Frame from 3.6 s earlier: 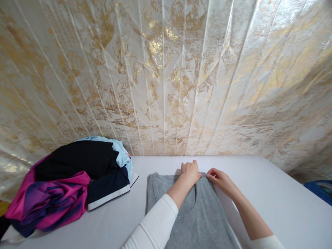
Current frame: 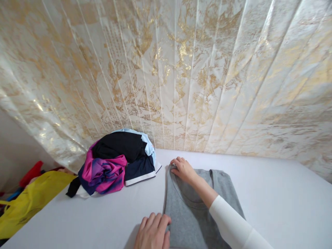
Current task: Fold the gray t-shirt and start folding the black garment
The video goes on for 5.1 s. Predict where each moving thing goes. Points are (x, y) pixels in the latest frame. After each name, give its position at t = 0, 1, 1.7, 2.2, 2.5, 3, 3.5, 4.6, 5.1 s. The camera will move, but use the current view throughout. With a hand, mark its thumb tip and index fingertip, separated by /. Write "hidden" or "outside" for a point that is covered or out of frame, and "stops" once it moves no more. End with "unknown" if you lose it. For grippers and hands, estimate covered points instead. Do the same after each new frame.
gray t-shirt: (197, 211) (208, 206) (207, 207) stops
left hand: (160, 231)/(169, 227) (226, 173)/(225, 171) (217, 166)/(223, 170) (221, 168)/(226, 170) (219, 176)/(224, 177) (223, 175)/(225, 176) (221, 174)/(222, 177) (222, 174)/(222, 169) (223, 171)/(225, 169)
right hand: (175, 168)/(173, 164) (232, 174)/(234, 182) (231, 178)/(231, 179) (228, 174)/(227, 175) (230, 174)/(225, 173) (235, 178)/(229, 178) (231, 172)/(232, 176) (230, 172)/(227, 168) (233, 173)/(229, 170)

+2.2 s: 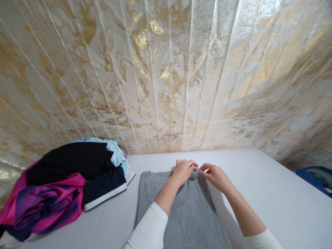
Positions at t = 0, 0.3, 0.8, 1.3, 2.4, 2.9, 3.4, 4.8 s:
gray t-shirt: (183, 212) (182, 211) (182, 212) (182, 211) (180, 211) (181, 211) (179, 210) (175, 209)
left hand: (194, 167)/(199, 168) (193, 175)/(198, 175) (196, 173)/(198, 174) (194, 173)/(196, 176) (196, 173)/(196, 168) (197, 170)/(198, 167) (185, 164)/(187, 162) (176, 172)/(176, 172)
right hand: (201, 172)/(200, 173) (202, 172)/(198, 172) (206, 175)/(201, 176) (202, 170)/(204, 173) (203, 170)/(201, 165) (205, 170)/(202, 167) (200, 173)/(197, 168) (191, 179)/(184, 171)

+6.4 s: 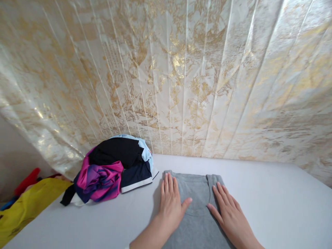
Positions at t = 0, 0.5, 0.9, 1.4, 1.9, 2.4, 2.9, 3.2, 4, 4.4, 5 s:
gray t-shirt: (196, 211) (196, 216) (195, 219) (196, 218) (197, 213) (202, 220) (202, 219) (206, 217) (273, 202) (300, 189) (300, 186)
left hand: (189, 199)/(175, 179) (193, 224)/(188, 198) (186, 234)/(184, 204) (180, 224)/(175, 198) (187, 224)/(180, 197) (185, 233)/(186, 208) (180, 239)/(180, 210) (185, 244)/(183, 213) outside/(209, 221) (183, 237)/(193, 216) (184, 237)/(193, 219)
right hand: (207, 203)/(211, 186) (207, 214)/(211, 194) (212, 221)/(214, 197) (216, 223)/(220, 199) (212, 229)/(215, 203) (254, 219)/(247, 209) (211, 231)/(211, 207) (216, 231)/(216, 208) (238, 201)/(250, 191) (265, 186)/(275, 182) (268, 195)/(278, 186)

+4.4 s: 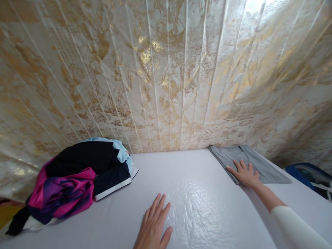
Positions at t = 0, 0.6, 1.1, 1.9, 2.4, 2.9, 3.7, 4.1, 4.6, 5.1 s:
pink and purple garment: (61, 194) (61, 194) (61, 194) (43, 199) (26, 188) (35, 209) stops
black t-shirt: (82, 158) (82, 158) (82, 158) (82, 158) (82, 158) (100, 161) (174, 107) (175, 190) (184, 196) (182, 203)
left hand: (162, 226)/(171, 205) (163, 226)/(171, 207) (163, 231)/(169, 207) (18, 177)/(20, 177) (26, 112)/(30, 108) (89, 153)/(92, 151) (163, 72)/(168, 71) (192, 233)/(201, 232) (144, 190)/(144, 184) (128, 184)/(136, 173)
right hand: (227, 166)/(234, 161) (229, 173)/(237, 164) (184, 190)/(184, 175) (176, 196)/(174, 186) (177, 196)/(174, 186) (178, 196)/(174, 185) (190, 176)/(183, 172) (201, 178)/(195, 174) (205, 190)/(195, 182) (196, 172)/(192, 170)

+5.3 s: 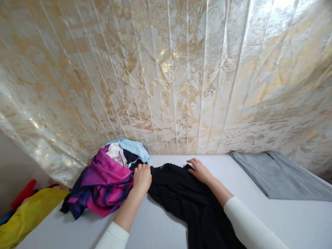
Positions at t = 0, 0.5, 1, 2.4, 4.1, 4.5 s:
black t-shirt: (195, 204) (204, 204) (195, 197) (197, 215) hidden (211, 183)
left hand: (149, 175)/(152, 171) (152, 172)/(152, 168) (131, 159)/(130, 157) (177, 186)/(182, 186) unknown
right hand: (192, 171)/(188, 166) (216, 149)/(219, 151) (240, 137)/(244, 137) (212, 202)/(215, 209) unknown

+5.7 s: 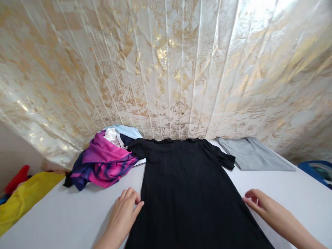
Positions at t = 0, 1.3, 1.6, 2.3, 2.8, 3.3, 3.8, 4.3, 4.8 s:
black t-shirt: (187, 194) (187, 194) (187, 194) (181, 172) (180, 172) (175, 171) stops

